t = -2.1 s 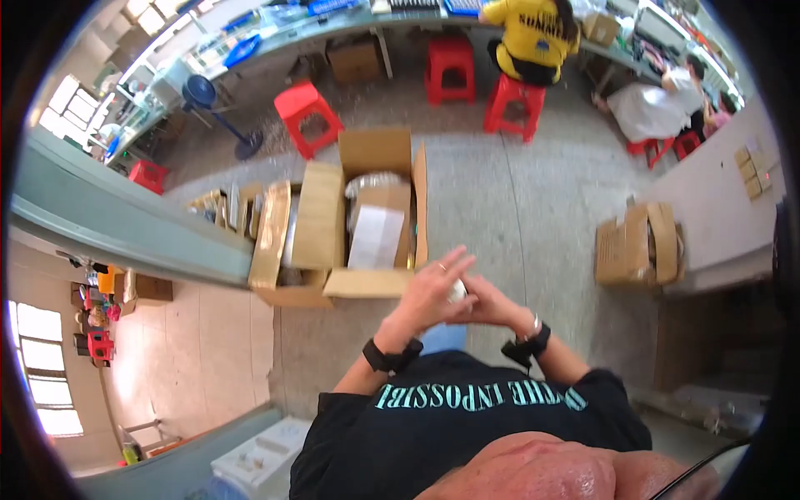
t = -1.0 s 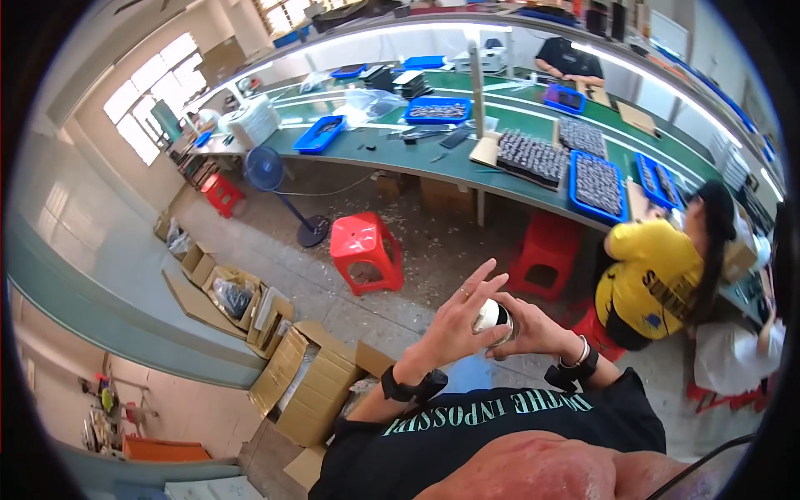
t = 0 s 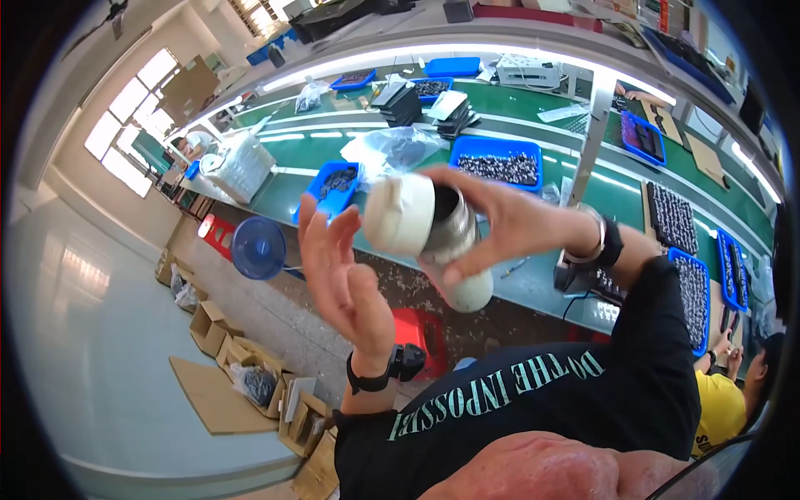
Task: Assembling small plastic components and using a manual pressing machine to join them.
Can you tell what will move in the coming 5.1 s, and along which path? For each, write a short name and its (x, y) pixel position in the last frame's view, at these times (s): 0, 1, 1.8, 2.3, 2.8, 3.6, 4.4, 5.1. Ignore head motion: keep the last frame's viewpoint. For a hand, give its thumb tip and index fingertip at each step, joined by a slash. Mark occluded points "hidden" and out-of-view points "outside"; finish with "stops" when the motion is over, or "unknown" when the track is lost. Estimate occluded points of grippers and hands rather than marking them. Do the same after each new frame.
bottle with cream lid: (444, 237) outside outside hidden hidden hidden hidden hidden
left hand: (359, 261)/(324, 216) (304, 231)/(301, 221) (318, 216)/(318, 207) (372, 208)/(381, 212) (499, 297)/(499, 298) (636, 432)/(637, 431) (684, 484)/(683, 479) (700, 454)/(694, 458)
right hand: (452, 294)/(404, 180) outside outside (587, 71)/(602, 91) unknown

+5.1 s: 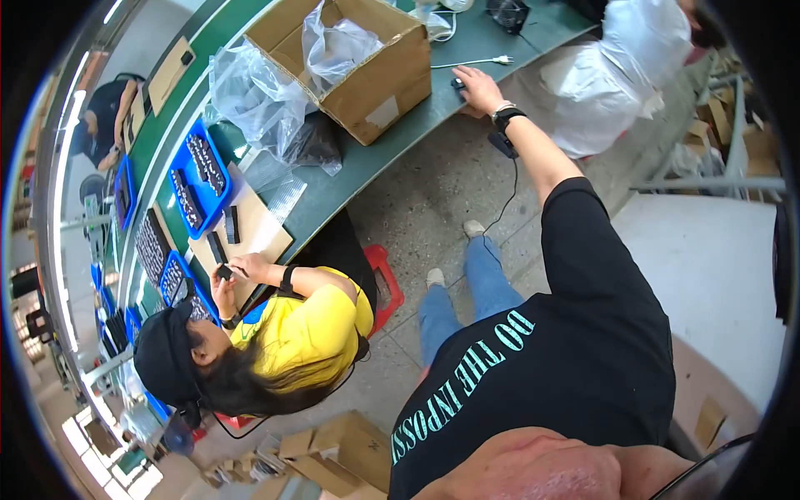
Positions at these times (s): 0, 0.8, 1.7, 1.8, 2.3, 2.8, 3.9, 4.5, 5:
small black speaker housing: (459, 85) (371, 339) outside outside (273, 494) (244, 493) (208, 479) stops
left hand: (410, 330)/(417, 329) (445, 400)/(440, 394) outside outside (273, 494)/(270, 487) (244, 495)/(242, 490) (206, 479)/(207, 478) stops
right hand: (460, 87)/(454, 70) (362, 327)/(358, 342) (322, 499)/(327, 492) (307, 499)/(309, 493) (263, 493)/(262, 492) (239, 490)/(239, 490) (204, 476)/(205, 475) stops

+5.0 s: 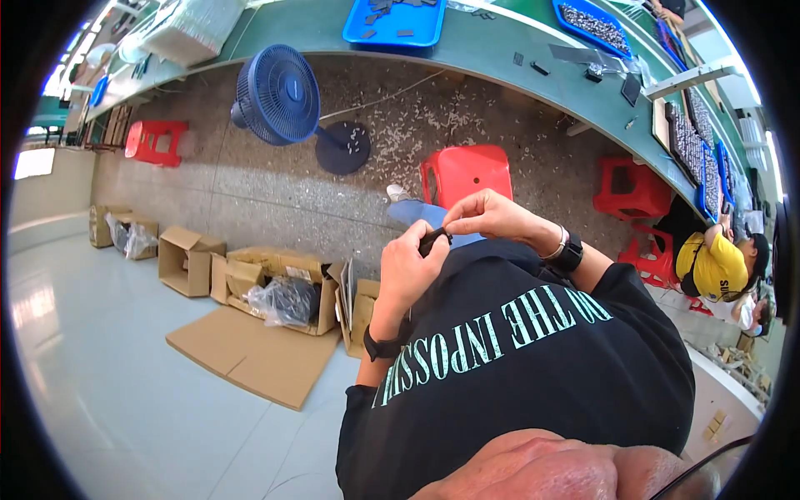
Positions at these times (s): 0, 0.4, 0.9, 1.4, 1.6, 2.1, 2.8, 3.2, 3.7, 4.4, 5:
small black speaker housing: (435, 239) (451, 173) (499, 79) (509, 31) (500, 20) (487, 6) (455, 2) (455, 3) (453, 6) (445, 4) (441, 12)
flat black plastic cover plate: hidden hidden hidden (442, 25) (491, 29) (476, 18) (450, 1) (450, 2) (450, 6) (445, 3) (440, 12)
left hand: (442, 237)/(432, 241) (419, 147)/(414, 147) (401, 50)/(408, 38) (446, 26)/(446, 27) (484, 22)/(486, 21) (461, 26)/(470, 10) (442, 8)/outside (441, 8)/outside (440, 11)/outside (435, 1)/(441, 2) (433, 4)/(439, 11)
right hand: (451, 228)/(445, 229) (469, 166)/(465, 169) (519, 78)/(518, 81) (527, 36)/(522, 36) (520, 23)/(514, 21) (507, 10)/(501, 10) (467, 1)/(464, 5) (466, 1)/(464, 6) (459, 5)/(457, 8) (455, 5)/(451, 4) (451, 10)/(447, 14)

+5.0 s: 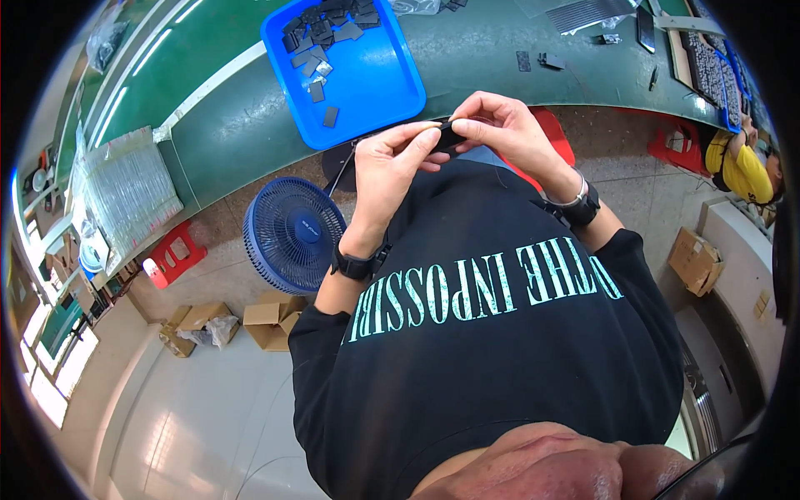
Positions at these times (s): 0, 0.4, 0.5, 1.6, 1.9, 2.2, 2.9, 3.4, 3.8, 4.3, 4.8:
left hand: (432, 131)/(438, 124) (430, 124)/(441, 133) (430, 124)/(442, 134) (405, 118)/(432, 126) (432, 139)/(432, 126) (432, 150)/(436, 130) (429, 152)/(434, 140) (421, 133)/(420, 115) (439, 150)/(438, 120) (435, 143)/(426, 111) (429, 146)/(433, 118)
right hand: (459, 126)/(451, 123) (464, 116)/(454, 130) (467, 115)/(452, 128) (462, 126)/(454, 131) (465, 125)/(456, 127) (466, 122)/(455, 117) (468, 128)/(462, 119) (457, 135)/(449, 133) (462, 128)/(450, 133) (461, 125)/(451, 128) (460, 137)/(443, 139)

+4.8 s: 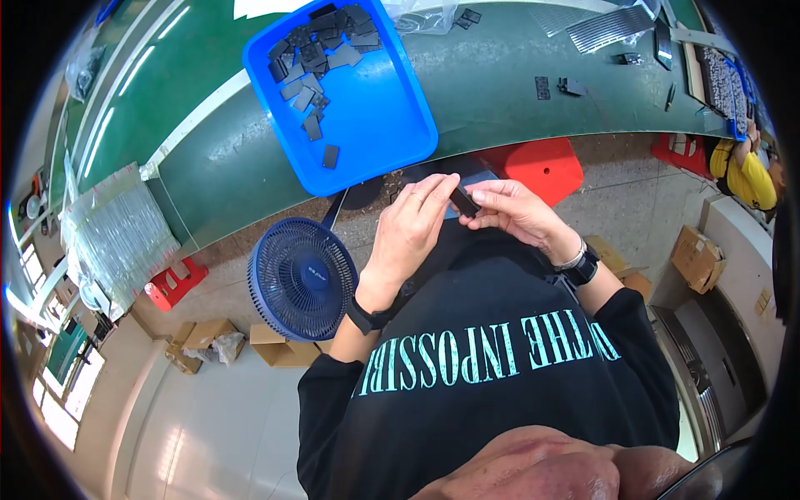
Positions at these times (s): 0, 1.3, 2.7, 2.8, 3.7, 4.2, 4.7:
small black speaker housing: (464, 203) (474, 169) (457, 198) (458, 198) (473, 194) (485, 191) (502, 195)
flat black plastic cover plate: (461, 201) (452, 179) (390, 130) (392, 129) (440, 82) (349, 97) hidden
clear plastic bag: (422, 15) (422, 15) (422, 15) (422, 15) (422, 15) (422, 15) outside
left hand: (446, 205)/(452, 176) (444, 170)/(444, 153) (387, 129)/(385, 120) (390, 128)/(388, 119) (435, 89)/(435, 84) (360, 104)/(356, 97) outside
right hand: (479, 192)/(459, 191) (482, 178)/(471, 159) (464, 191)/(456, 192) (465, 192)/(458, 193) (482, 190)/(474, 188) (496, 189)/(489, 188) (514, 193)/(500, 192)

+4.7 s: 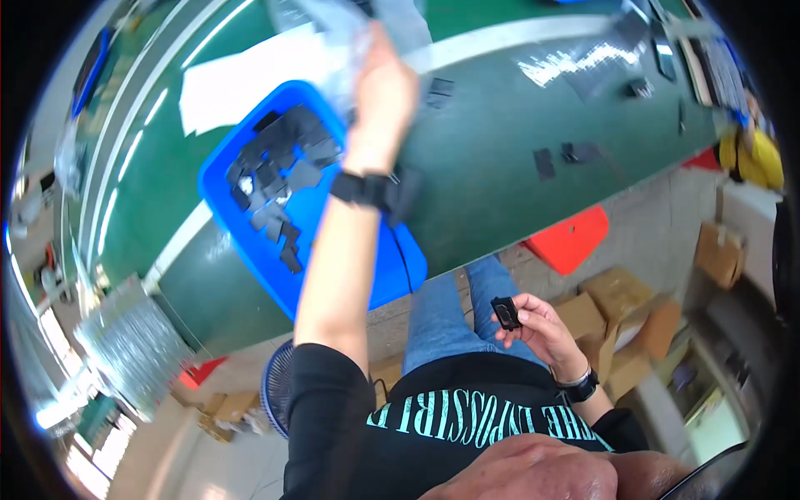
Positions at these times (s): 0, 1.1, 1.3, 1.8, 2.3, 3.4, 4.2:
small black speaker housing: (505, 314) (556, 275) (559, 269) (554, 266) (562, 255) (567, 226) (568, 215)
flat black plastic cover plate: hidden (452, 191) (467, 190) (499, 190) (499, 190) (524, 212) (565, 242)
clear plastic bag: (369, 37) outside stops
left hand: (381, 63)/(368, 29) (436, 189)/(432, 177) (488, 199)/(490, 182) (538, 258)/(532, 241) (555, 246)/(551, 239) (509, 212)/(508, 206) (549, 263)/(555, 238)
right hand: (519, 311)/(502, 309) (573, 271)/(554, 273) (577, 264)/(556, 265) (571, 254)/(554, 258) (584, 256)/(572, 254) (589, 227)/(576, 225) (591, 215)/(577, 216)

